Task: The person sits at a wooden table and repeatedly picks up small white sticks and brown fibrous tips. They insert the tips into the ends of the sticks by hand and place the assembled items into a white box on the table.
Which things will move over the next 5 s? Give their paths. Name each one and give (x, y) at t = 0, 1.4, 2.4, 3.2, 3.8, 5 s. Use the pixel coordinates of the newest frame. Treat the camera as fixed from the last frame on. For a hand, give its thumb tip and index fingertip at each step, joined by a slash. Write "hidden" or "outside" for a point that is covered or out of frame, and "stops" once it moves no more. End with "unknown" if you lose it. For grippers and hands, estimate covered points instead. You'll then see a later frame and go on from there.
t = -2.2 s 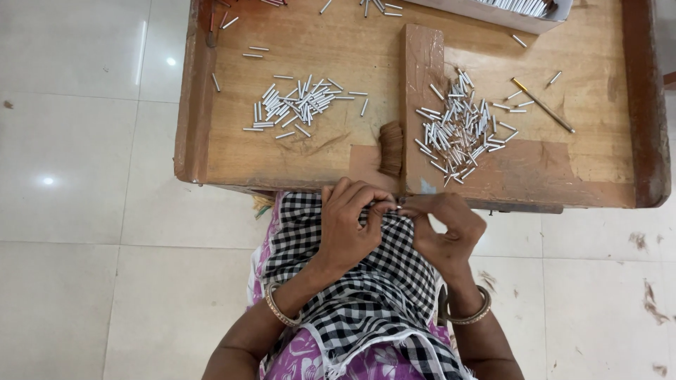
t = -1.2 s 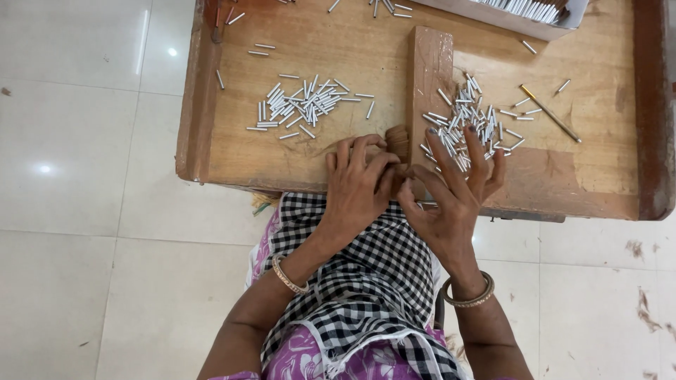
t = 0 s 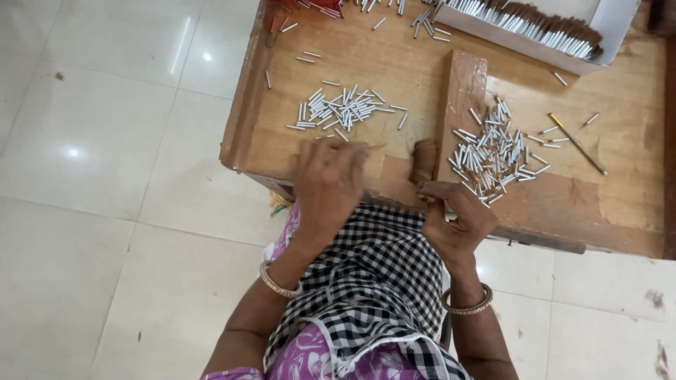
small white tube: (324, 137) (414, 191) (417, 197) (420, 208) (420, 206) hidden
tuft of brown fibres: (419, 189) (420, 192) (421, 199) (424, 210) (423, 208) hidden
left hand: (364, 157)/(362, 148) (403, 189)/(405, 186) (404, 194)/(408, 191) (404, 199)/(410, 204) (403, 201)/(409, 206) (410, 187)/(416, 162)
right hand: (438, 195)/(427, 187) (438, 202)/(430, 183) (437, 200)/(429, 191) (438, 209)/(432, 204) (441, 211)/(432, 205) (423, 179)/(428, 173)

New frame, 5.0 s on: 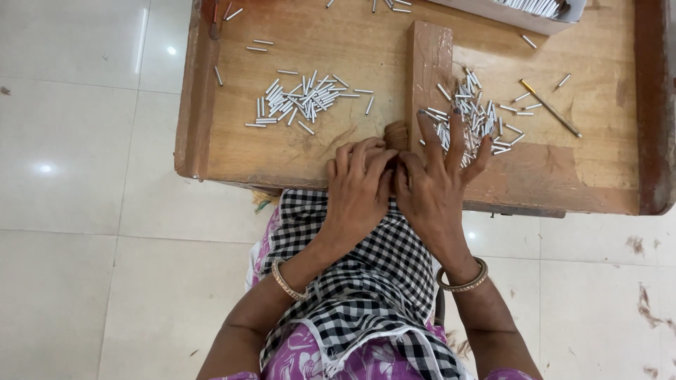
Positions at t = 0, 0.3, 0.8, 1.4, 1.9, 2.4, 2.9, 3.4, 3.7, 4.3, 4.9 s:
small white tube: (306, 128) (306, 128) (306, 128) (306, 128) (331, 140) (398, 189) (393, 184) (388, 184) stops
tuft of brown fibres: hidden (405, 171) (403, 177) (397, 188) (396, 178) (407, 189) (404, 186) stops
left hand: (387, 175)/(391, 149) (389, 173)/(391, 157) (399, 177)/(396, 171) (395, 186)/(394, 183) (328, 144)/(326, 135) (390, 186)/(389, 184) (375, 180)/(379, 174) (370, 179)/(374, 174) (372, 187)/(378, 179) (369, 184)/(373, 179) (369, 184)/(372, 179)
right hand: (400, 165)/(405, 159) (407, 177)/(416, 168) (409, 193)/(423, 160) (416, 190)/(404, 178) (416, 186)/(407, 181) (419, 187)/(417, 184) (417, 189)/(410, 171) (408, 189)/(397, 174) (402, 181)/(395, 180) (412, 185)/(403, 177) (428, 185)/(413, 179)

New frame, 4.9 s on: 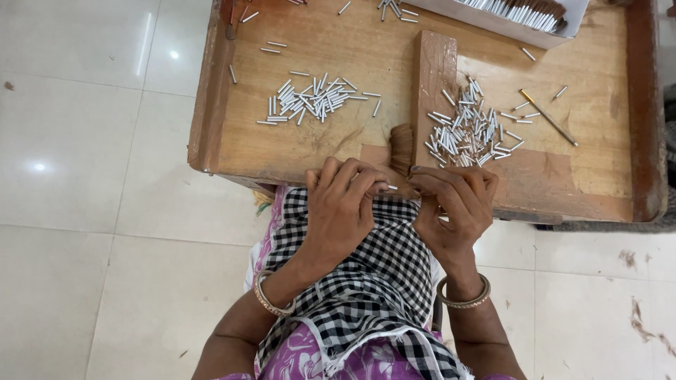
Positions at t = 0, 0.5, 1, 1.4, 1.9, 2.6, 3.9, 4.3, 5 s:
small white tube: (391, 187) (389, 187) (371, 169) (388, 183) (390, 190) hidden hidden hidden hidden
tuft of brown fibres: (407, 189) (404, 189) (386, 170) (396, 184) (397, 191) hidden hidden hidden hidden
left hand: (376, 186)/(379, 181) (373, 187)/(379, 180) (354, 172)/(358, 165) (378, 181)/(378, 176) (377, 184)/(380, 185) (371, 153)/(379, 121) (398, 168)/(404, 149) (413, 182)/(407, 177) (324, 146)/(324, 141)
right hand: (434, 188)/(420, 181) (438, 185)/(427, 181) (404, 176)/(408, 170) (408, 185)/(398, 177) (411, 189)/(406, 180) (401, 168)/(408, 160) (419, 181)/(426, 178) (429, 187)/(425, 177) (423, 188)/(410, 178)

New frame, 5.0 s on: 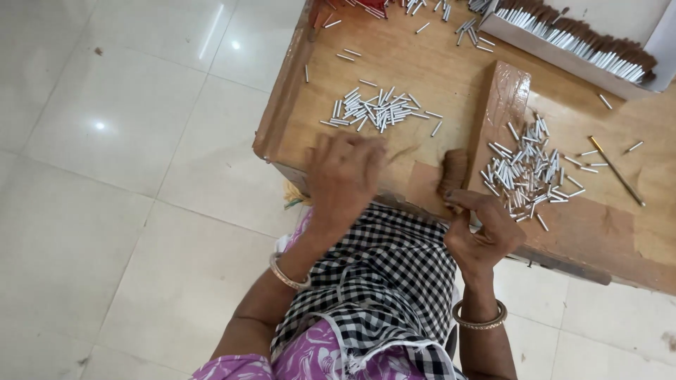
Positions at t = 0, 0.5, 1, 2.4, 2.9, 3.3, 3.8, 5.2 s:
small white tube: (328, 123) (435, 197) (444, 200) (438, 195) (446, 209) (449, 212) hidden hidden
tuft of brown fibres: (448, 198) (444, 196) (453, 204) (449, 196) (450, 212) (454, 215) hidden hidden
left hand: (380, 152)/(381, 147) (422, 194)/(422, 190) (430, 193)/(431, 191) (421, 196)/(428, 192) (432, 203)/(438, 200) (428, 205)/(435, 206) (432, 201)/(439, 166) (462, 196)/(458, 193)
right hand: (469, 209)/(459, 197) (452, 203)/(452, 199) (473, 206)/(463, 198) (452, 220)/(455, 209) (460, 212)/(457, 205) (461, 219)/(460, 207) (500, 195)/(503, 190) (486, 204)/(480, 191)

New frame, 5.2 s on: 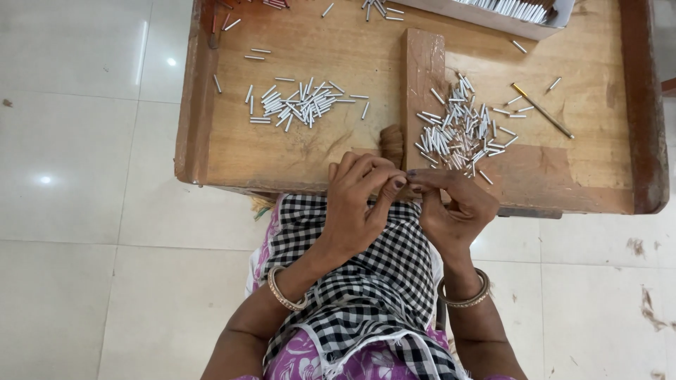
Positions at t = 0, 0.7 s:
left hand: (400, 182)/(398, 178) (301, 132)/(295, 126)

